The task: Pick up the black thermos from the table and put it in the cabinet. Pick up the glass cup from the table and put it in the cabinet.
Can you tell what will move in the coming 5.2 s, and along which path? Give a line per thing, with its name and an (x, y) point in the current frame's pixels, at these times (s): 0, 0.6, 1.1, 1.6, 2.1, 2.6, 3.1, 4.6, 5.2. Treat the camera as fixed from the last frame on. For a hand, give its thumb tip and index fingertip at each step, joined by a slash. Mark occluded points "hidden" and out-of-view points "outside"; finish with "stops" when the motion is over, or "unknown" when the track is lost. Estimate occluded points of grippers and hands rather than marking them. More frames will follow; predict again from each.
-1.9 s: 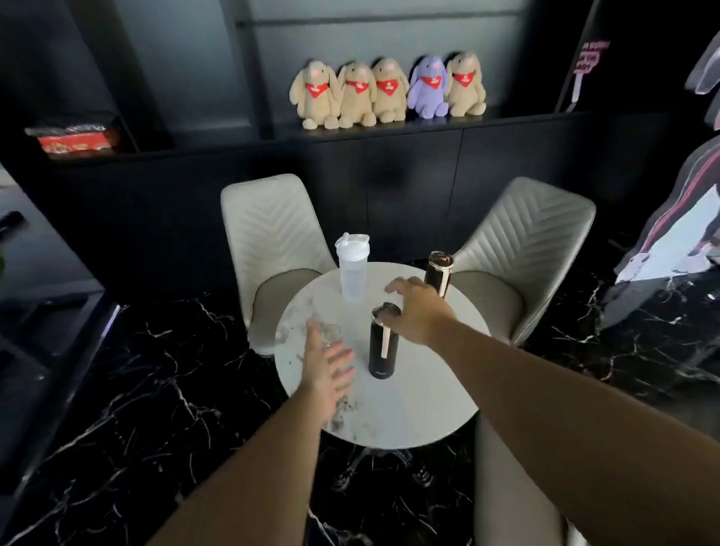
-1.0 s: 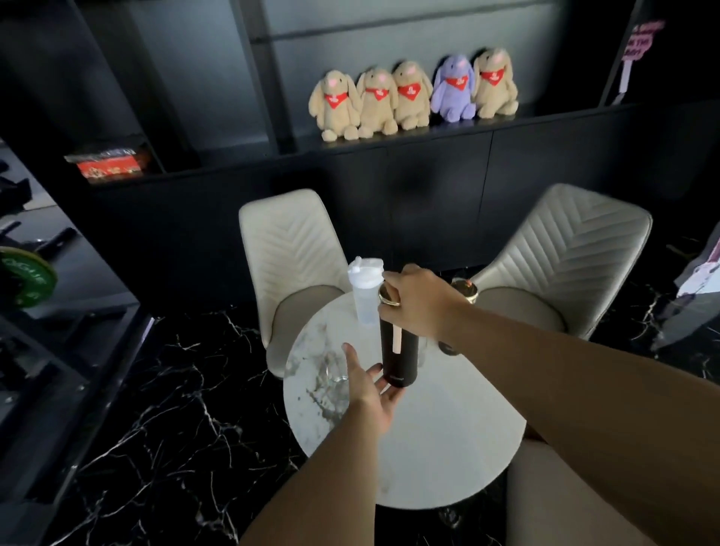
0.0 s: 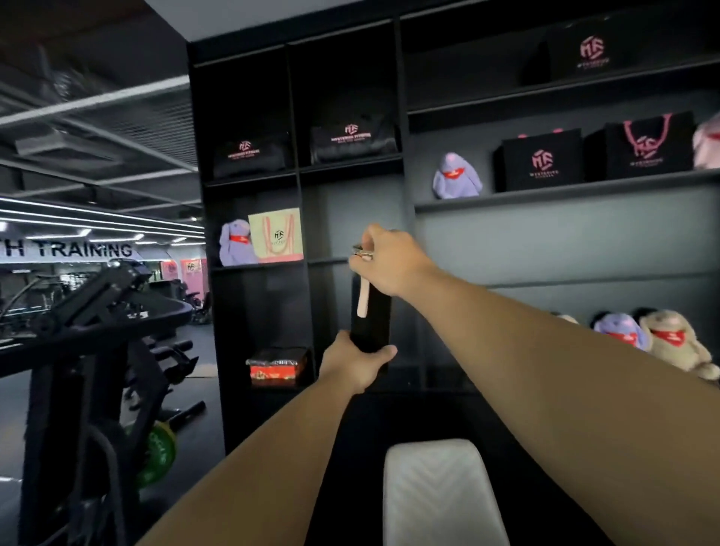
black thermos with beige strap: (371, 306) (334, 263) (326, 244) (321, 236) (328, 240) (328, 241) (319, 242) stops
left hand: (393, 343)/(363, 338) (348, 281)/(338, 281) (339, 255)/(330, 257) (328, 247)/(320, 240) (335, 250)/(321, 239) (333, 254)/(320, 245) (330, 249)/(330, 257) outside outside
right hand: (351, 257)/(363, 252) (322, 243)/(332, 224) (318, 231)/(328, 212) (318, 223)/(328, 210) (324, 228)/(333, 215) (324, 232)/(333, 220) (336, 236)/(344, 236) outside outside

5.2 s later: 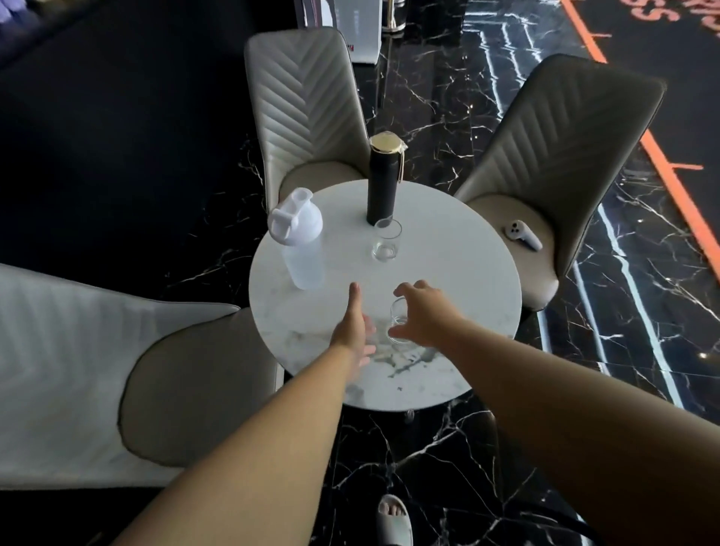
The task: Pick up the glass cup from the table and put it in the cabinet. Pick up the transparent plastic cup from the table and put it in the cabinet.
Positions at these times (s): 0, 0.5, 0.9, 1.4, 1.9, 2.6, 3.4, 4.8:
small clear glass cup: (401, 321) (395, 254) outside hidden hidden hidden hidden hidden
left hand: (353, 285)/(376, 320) (338, 245)/(373, 278) outside/(222, 66) unknown
right hand: (393, 330)/(397, 294) (378, 265)/(381, 227) outside unknown

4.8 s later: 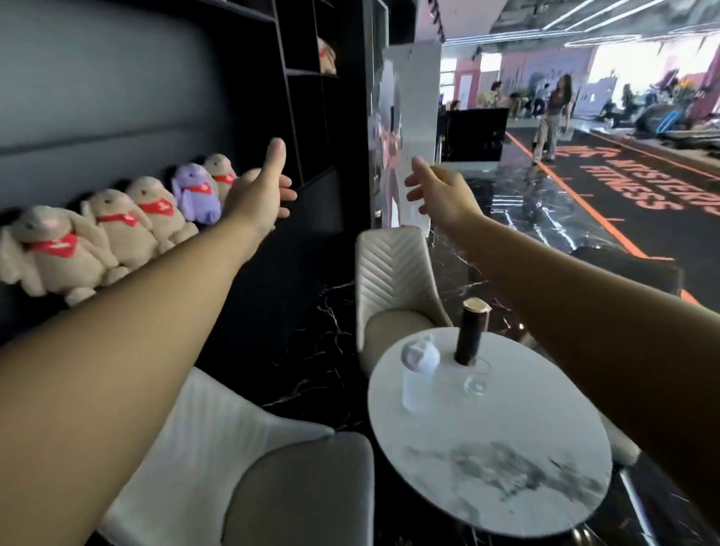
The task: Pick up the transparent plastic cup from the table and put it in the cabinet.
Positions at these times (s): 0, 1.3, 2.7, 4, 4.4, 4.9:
translucent plastic shaker cup with white lid: (419, 374) (419, 370) outside hidden outside hidden
left hand: (286, 142)/(303, 189) (387, 365)/(404, 392) outside unknown
right hand: (418, 164)/(408, 194) (414, 373)/(405, 345) unknown

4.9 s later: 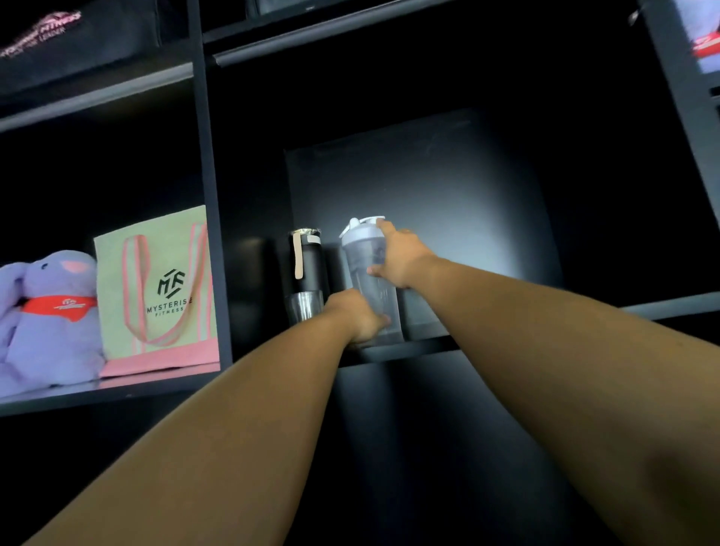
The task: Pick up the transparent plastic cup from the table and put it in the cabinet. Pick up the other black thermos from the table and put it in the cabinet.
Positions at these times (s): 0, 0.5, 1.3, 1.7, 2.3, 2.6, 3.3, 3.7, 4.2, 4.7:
translucent plastic shaker cup with white lid: (370, 281) (364, 268) stops
left hand: (386, 320)/(361, 318) (399, 295)/(390, 359) unknown
right hand: (369, 269)/(378, 221) (428, 247)/(461, 226) unknown

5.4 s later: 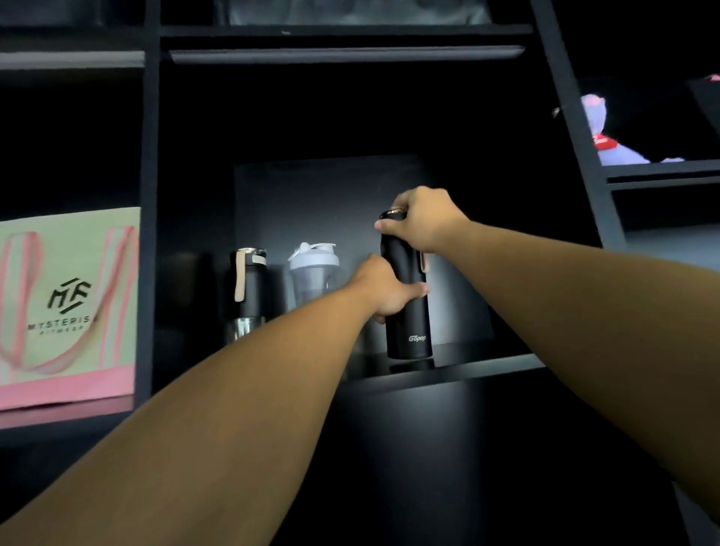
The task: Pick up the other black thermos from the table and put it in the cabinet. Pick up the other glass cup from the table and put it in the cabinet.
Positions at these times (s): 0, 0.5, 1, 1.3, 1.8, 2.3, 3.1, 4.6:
black thermos with beige strap: (405, 285) (394, 300) (382, 304) stops
left hand: (426, 288)/(390, 280) (406, 302)/(372, 297) (434, 289)/(399, 305) outside/(592, 415) unknown
right hand: (375, 226)/(393, 224) (371, 259)/(381, 233) (430, 250)/(450, 220) outside unknown

